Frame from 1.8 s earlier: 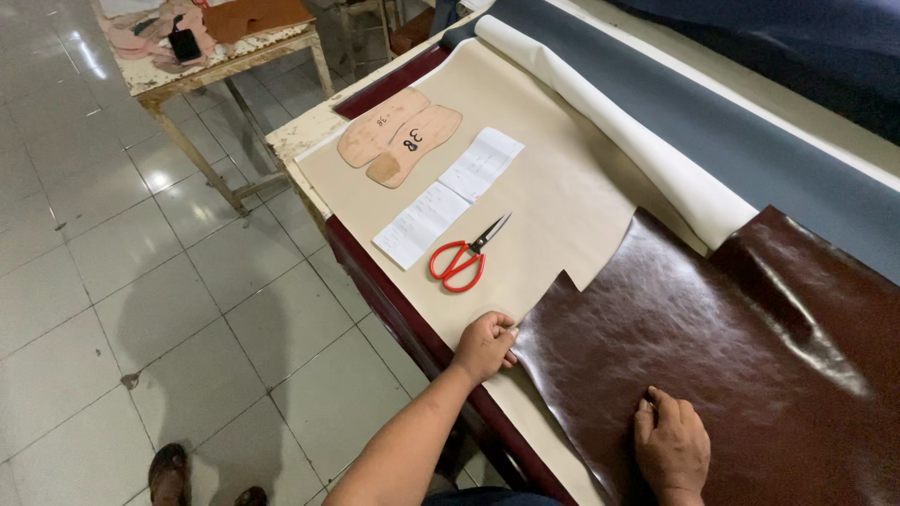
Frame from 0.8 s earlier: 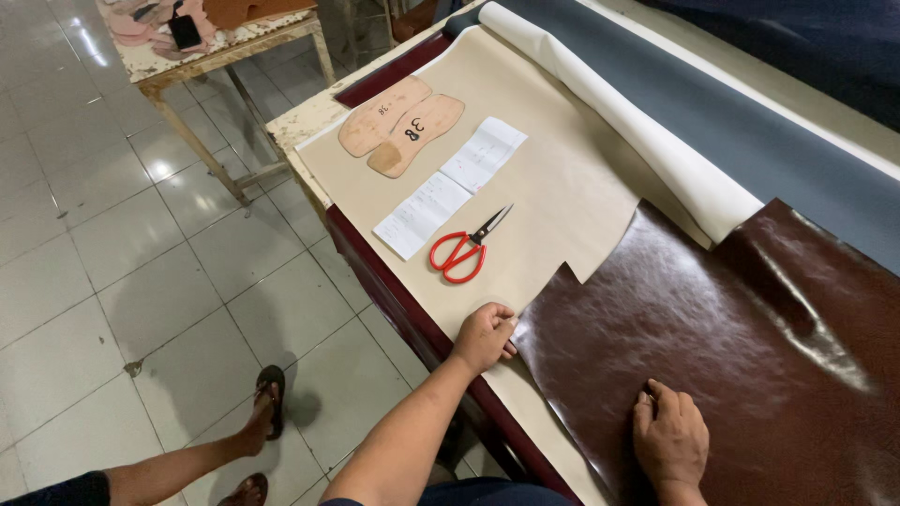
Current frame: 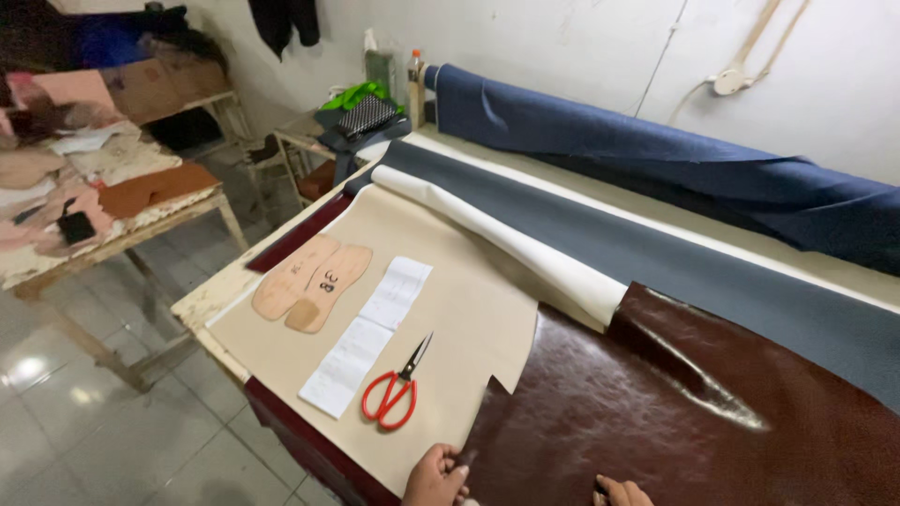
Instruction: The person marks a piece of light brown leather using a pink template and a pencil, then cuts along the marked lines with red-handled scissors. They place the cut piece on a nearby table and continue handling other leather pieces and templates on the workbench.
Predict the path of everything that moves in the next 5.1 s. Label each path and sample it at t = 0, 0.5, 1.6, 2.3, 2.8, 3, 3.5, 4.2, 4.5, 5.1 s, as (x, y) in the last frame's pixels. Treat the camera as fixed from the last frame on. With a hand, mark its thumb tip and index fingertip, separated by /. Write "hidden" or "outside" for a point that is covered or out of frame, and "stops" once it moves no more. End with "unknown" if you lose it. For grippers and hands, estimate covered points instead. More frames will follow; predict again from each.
left hand: (479, 453)/(472, 437) (509, 443)/(514, 415) (504, 502)/(499, 453) outside/(495, 458) (516, 495)/(498, 447) (513, 502)/(499, 454) (511, 480)/(496, 427) (357, 406)/(322, 374) (353, 399)/(330, 365) (325, 381)/(312, 372)
right hand: (590, 472)/(593, 460) (565, 445)/(568, 429) (612, 389)/(613, 367) outside/(546, 476) (541, 467)/(539, 439) (544, 476)/(542, 450) (557, 482)/(551, 455) (580, 482)/(592, 470) stops

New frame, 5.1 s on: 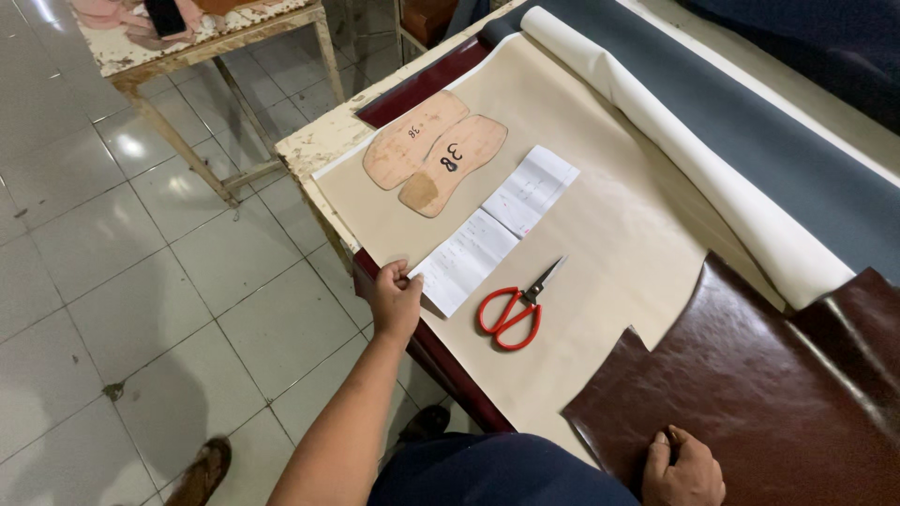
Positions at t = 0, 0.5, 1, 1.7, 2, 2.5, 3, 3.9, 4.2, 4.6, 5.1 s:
thin marking pencil: (671, 440) (669, 436) (671, 437) (669, 437) (669, 438) (670, 439) (672, 438) (606, 390) (582, 372) (527, 335) (519, 341)
left hand: (424, 267)/(409, 252) (426, 266)/(410, 250) (426, 267)/(411, 251) (426, 266)/(411, 251) (425, 268)/(410, 253) (424, 269)/(411, 255) (426, 267)/(413, 253) (424, 271)/(411, 254) (420, 277)/(405, 256) (435, 308)/(428, 283) (445, 311)/(441, 285)
right hand: (660, 431)/(674, 427) (657, 427)/(671, 423) (660, 430)/(673, 426) (659, 429)/(672, 426) (659, 431)/(672, 427) (658, 433)/(672, 430) (662, 429)/(675, 425) (646, 428)/(654, 420) (593, 379)/(587, 352) (521, 340)/(536, 315) (508, 358)/(520, 312)

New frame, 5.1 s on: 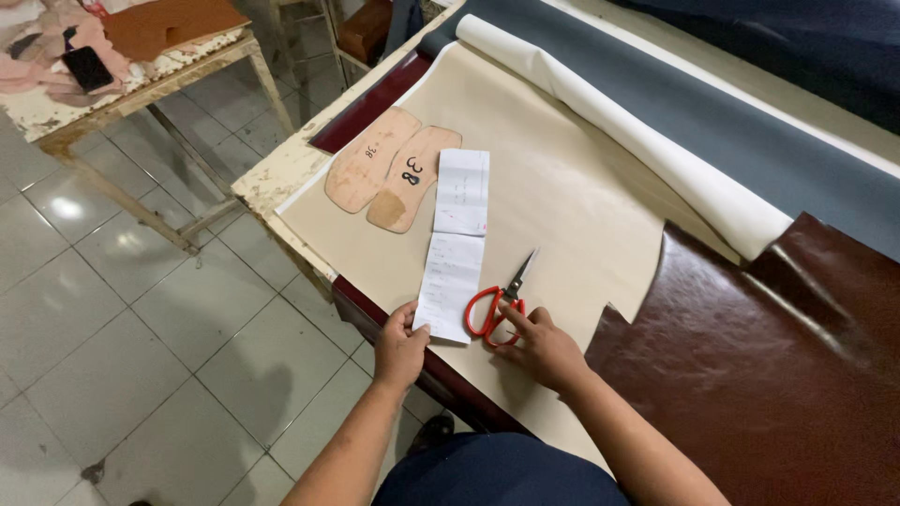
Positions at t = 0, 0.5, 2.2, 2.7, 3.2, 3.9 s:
thin marking pencil: (508, 335) hidden (186, 198) hidden hidden hidden
curved pink template: hidden (19, 66) (19, 66) (19, 66) (40, 84) (28, 82)
left hand: (431, 318)/(423, 294) (450, 325)/(443, 299) unknown
right hand: (500, 352)/(504, 307) (513, 347)/(521, 305) (173, 203)/(180, 192) (82, 143)/(73, 120) (96, 131)/(78, 119) (97, 133)/(90, 129)

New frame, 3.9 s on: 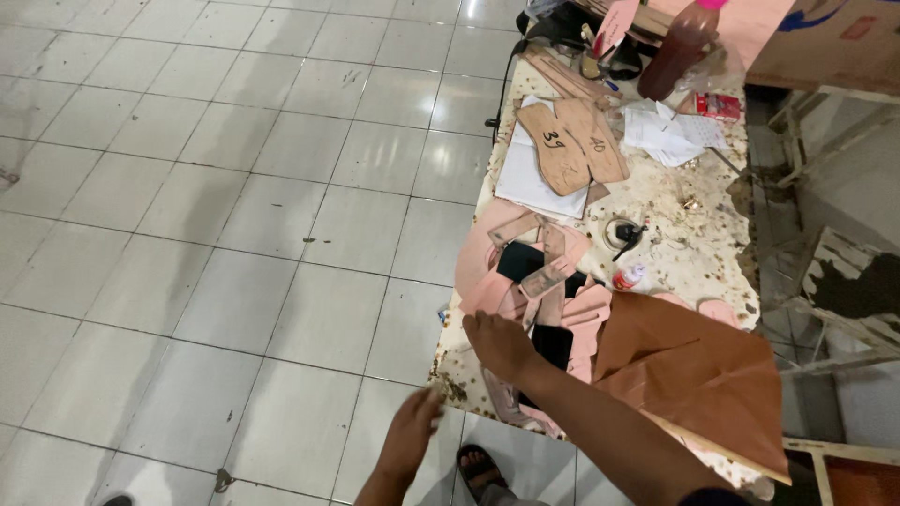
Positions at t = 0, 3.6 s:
curved pink template: (480, 274) (461, 317)
stack of tan 39 and 40 templates with white paper: (561, 150) (626, 144)
right hand: (477, 334)/(476, 326) (657, 183)/(661, 198)

